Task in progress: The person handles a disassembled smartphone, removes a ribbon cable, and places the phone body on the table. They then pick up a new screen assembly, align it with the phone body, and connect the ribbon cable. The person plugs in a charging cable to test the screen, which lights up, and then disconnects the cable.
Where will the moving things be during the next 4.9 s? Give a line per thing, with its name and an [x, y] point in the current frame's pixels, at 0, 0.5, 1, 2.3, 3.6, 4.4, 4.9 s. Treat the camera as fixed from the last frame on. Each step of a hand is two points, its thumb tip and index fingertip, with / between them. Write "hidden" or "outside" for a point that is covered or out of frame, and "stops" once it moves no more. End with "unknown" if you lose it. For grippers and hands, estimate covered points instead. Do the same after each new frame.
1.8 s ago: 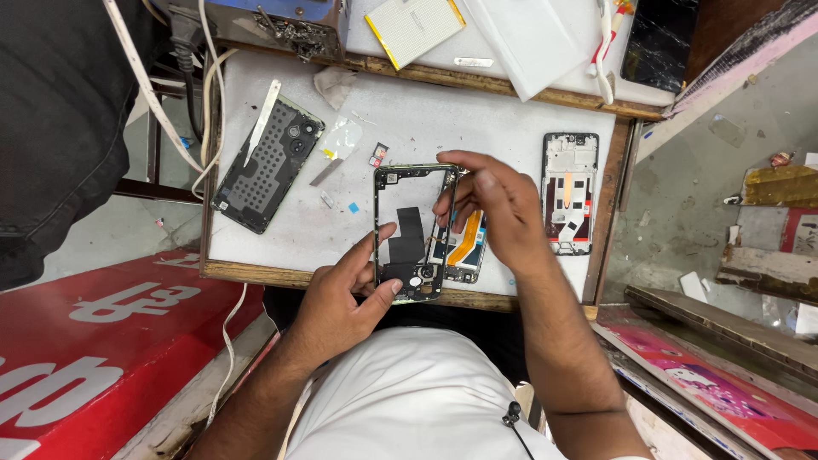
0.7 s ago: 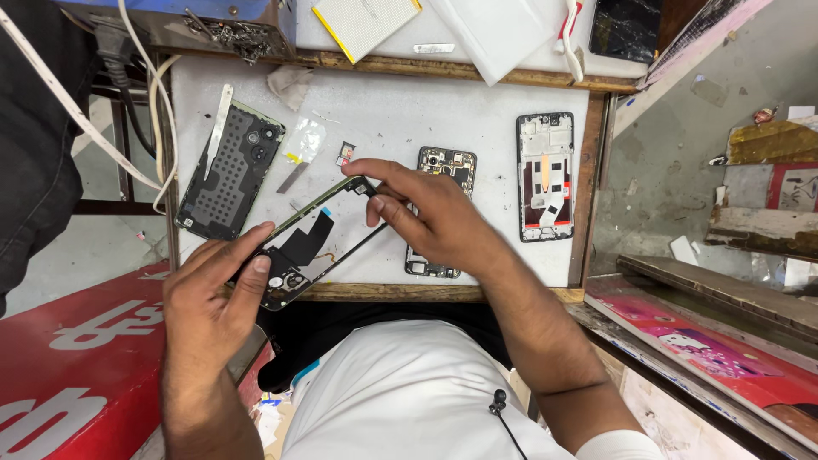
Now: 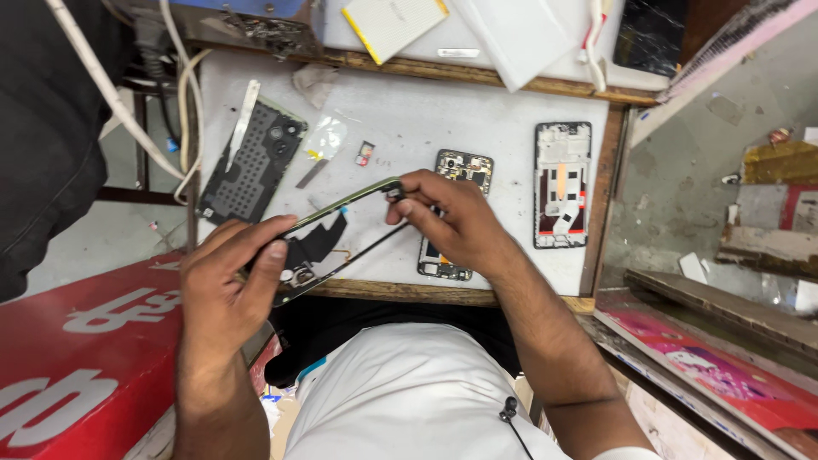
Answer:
green-edged black phone frame: [326, 240] [335, 245] [337, 249] [342, 211] [338, 153] [323, 171] [319, 177]
left hand: [283, 240]/[285, 216] [284, 237]/[284, 217] [287, 243]/[288, 225] [366, 265]/[360, 254] [360, 251]/[355, 217] [309, 245]/[321, 234] [293, 250]/[315, 244]
right hand: [400, 206]/[396, 198] [414, 203]/[397, 203] [416, 196]/[397, 195] [405, 224]/[396, 225] [401, 237]/[394, 235] [367, 261]/[361, 253] [364, 261]/[359, 252]

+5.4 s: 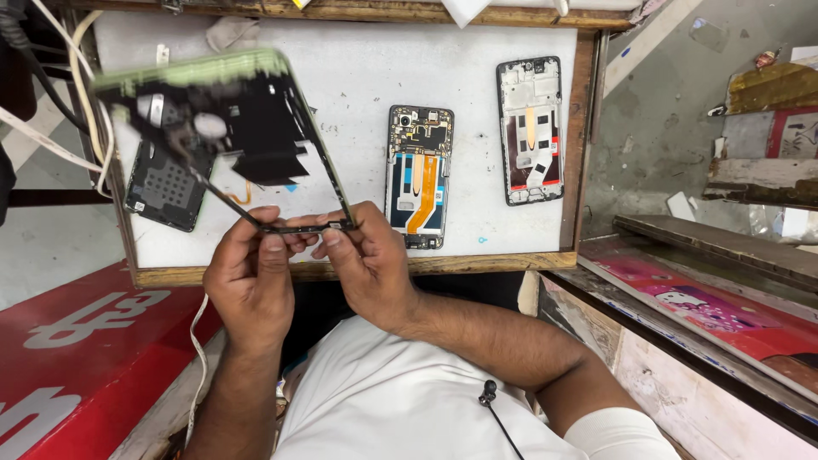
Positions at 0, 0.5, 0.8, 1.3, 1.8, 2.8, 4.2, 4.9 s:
green-edged black phone frame: [236, 147] [243, 141] [237, 140] [239, 150] [318, 112] [169, 161] [185, 135] [185, 135]
left hand: [274, 237]/[275, 212] [252, 230]/[274, 225] [286, 235]/[283, 212] [262, 232]/[264, 225] [282, 242]/[280, 213] [113, 228]/[111, 206] [336, 68]/[328, 46] unknown
right hand: [329, 236]/[326, 228] [326, 242]/[318, 234] [334, 233]/[329, 227] [335, 241]/[334, 232] [356, 226]/[346, 218] [501, 233]/[482, 241] [644, 191]/[671, 195] [497, 213]/[499, 199]

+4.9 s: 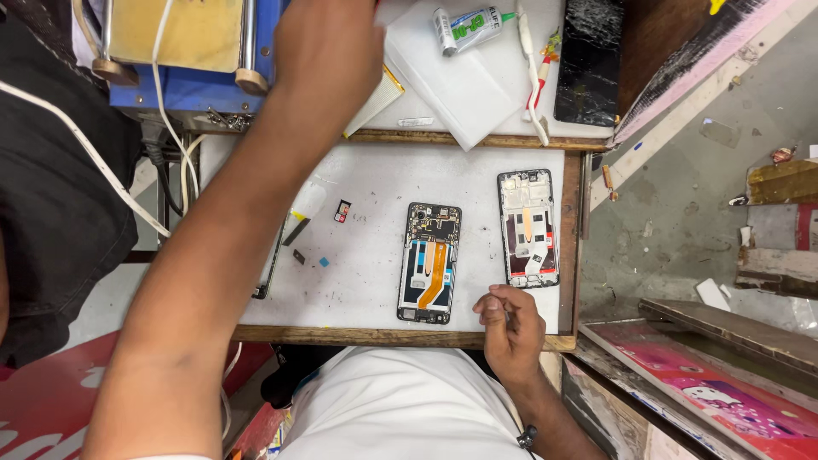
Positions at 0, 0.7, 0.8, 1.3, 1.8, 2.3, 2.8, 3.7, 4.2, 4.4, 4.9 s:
orange and white screen box: hidden hidden [421, 206] [368, 347] [399, 372] [402, 322] [403, 263] [405, 116] stops
replacement screen with yellow backing: hidden hidden hidden hidden hidden [284, 322] [253, 294] [349, 398] [363, 399] [363, 401] [370, 398]
right hand: [491, 301]/[493, 289] [503, 291]/[518, 275] [426, 312]/[500, 255] [380, 384]/[376, 307] [418, 399]/[405, 335] [436, 348]/[427, 283] unknown

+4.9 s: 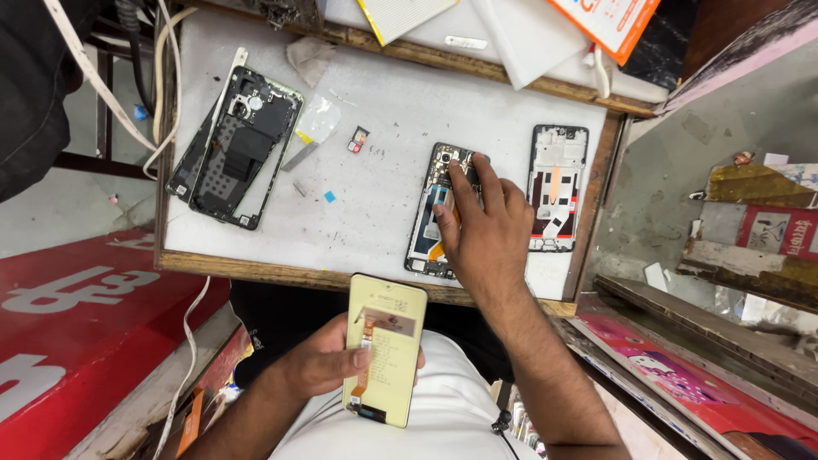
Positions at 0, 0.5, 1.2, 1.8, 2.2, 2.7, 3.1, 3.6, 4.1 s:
phone body with circuit board and orange ribbon: [444, 211] [444, 211] [451, 211] [482, 207] [522, 220] [528, 252] [516, 271] [485, 295] [482, 300]
replacement screen with yellow backing: [383, 350] [387, 340] [327, 279] [309, 254] [338, 244] [338, 243] [391, 285] [381, 192] [369, 206]
left hand: [362, 355]/[405, 323] [371, 337]/[408, 313] [302, 281]/[349, 248] [263, 254]/[336, 212] [300, 259]/[351, 194] [298, 268]/[351, 193] [333, 318]/[436, 246] [333, 261]/[448, 150] [341, 268]/[421, 148]
right hand: [436, 209]/[456, 166] [437, 210]/[452, 169] [422, 238]/[435, 166] [474, 232]/[546, 131] [563, 222]/[527, 138] [590, 253]/[554, 157] [570, 288]/[541, 173] [533, 285]/[486, 199] [526, 288]/[475, 217]

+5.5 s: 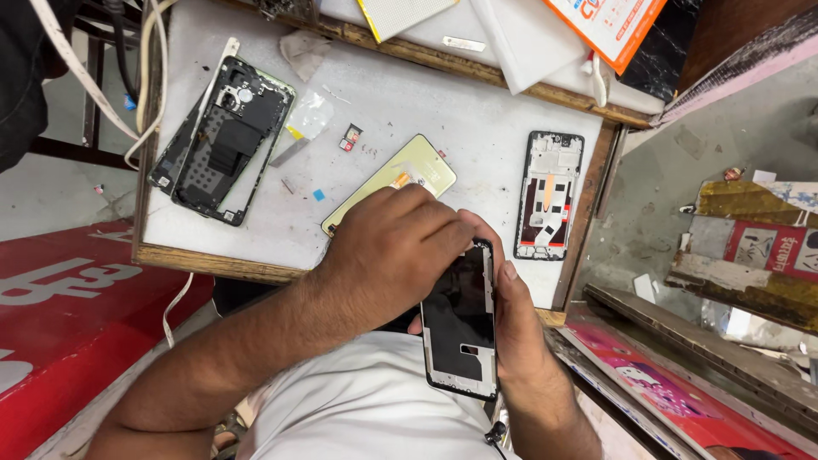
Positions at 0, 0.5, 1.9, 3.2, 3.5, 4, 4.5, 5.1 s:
phone body with circuit board and orange ribbon: [459, 317] [478, 310] [510, 281] [517, 239] [517, 237] [494, 250] [500, 252] [498, 263]
replacement screen with yellow backing: [389, 189] [389, 189] [362, 184] [434, 266] [427, 262] [439, 276] [428, 278] [441, 242]
left hand: [458, 252]/[465, 228] [335, 166]/[311, 127] [336, 200]/[357, 168] [429, 331]/[410, 244] [421, 331]/[400, 242] [430, 351]/[406, 252] [418, 357]/[388, 250] [443, 323]/[407, 209]
right hand: [512, 262]/[460, 214] [535, 247]/[478, 207] [603, 247]/[567, 187] [571, 280]/[604, 196] [573, 277]/[604, 196] [546, 289]/[591, 207] [555, 291]/[600, 208] [559, 291]/[589, 201]

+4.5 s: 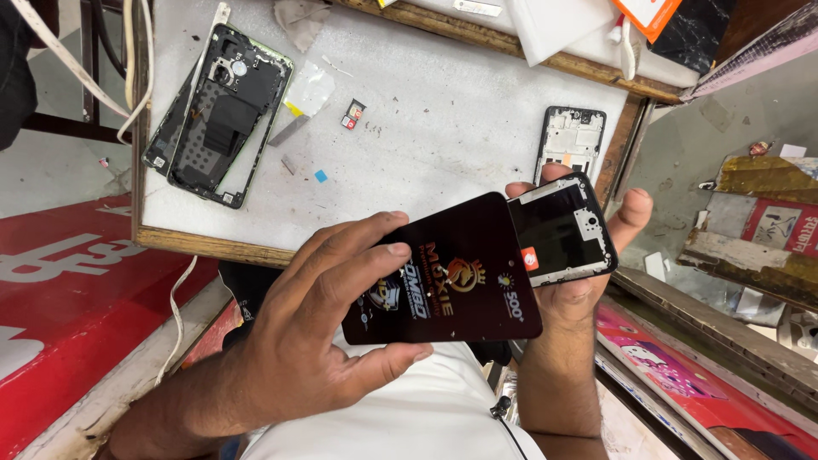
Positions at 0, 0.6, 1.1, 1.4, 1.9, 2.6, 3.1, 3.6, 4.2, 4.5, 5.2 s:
phone body with circuit board and orange ribbon: [518, 243] [516, 255] [520, 277] [520, 273] [508, 256] [515, 256] [516, 257] [512, 259] [493, 196] [491, 200] [523, 228]
replacement screen with yellow backing: [441, 275] [450, 240] [488, 213] [484, 228] [502, 234] [514, 240] [518, 243] [512, 244] [489, 173] [484, 161] [497, 220]
left hand: [429, 358]/[398, 247] [456, 325]/[419, 200] [503, 279]/[462, 158] [499, 287]/[468, 171] [520, 280]/[485, 171] [481, 352]/[491, 338] [475, 351]/[472, 327] [476, 354]/[475, 331] [408, 241]/[412, 217] [399, 238]/[413, 214] [455, 293]/[462, 271]
right hand: [578, 288]/[631, 196] [582, 289]/[619, 190] [599, 247]/[554, 172] [591, 245]/[546, 177] [550, 227]/[549, 167] [587, 214]/[539, 155] [589, 213]/[540, 163] [585, 216]/[533, 164] [568, 193]/[557, 151] [558, 211]/[570, 157] [603, 224]/[559, 185]

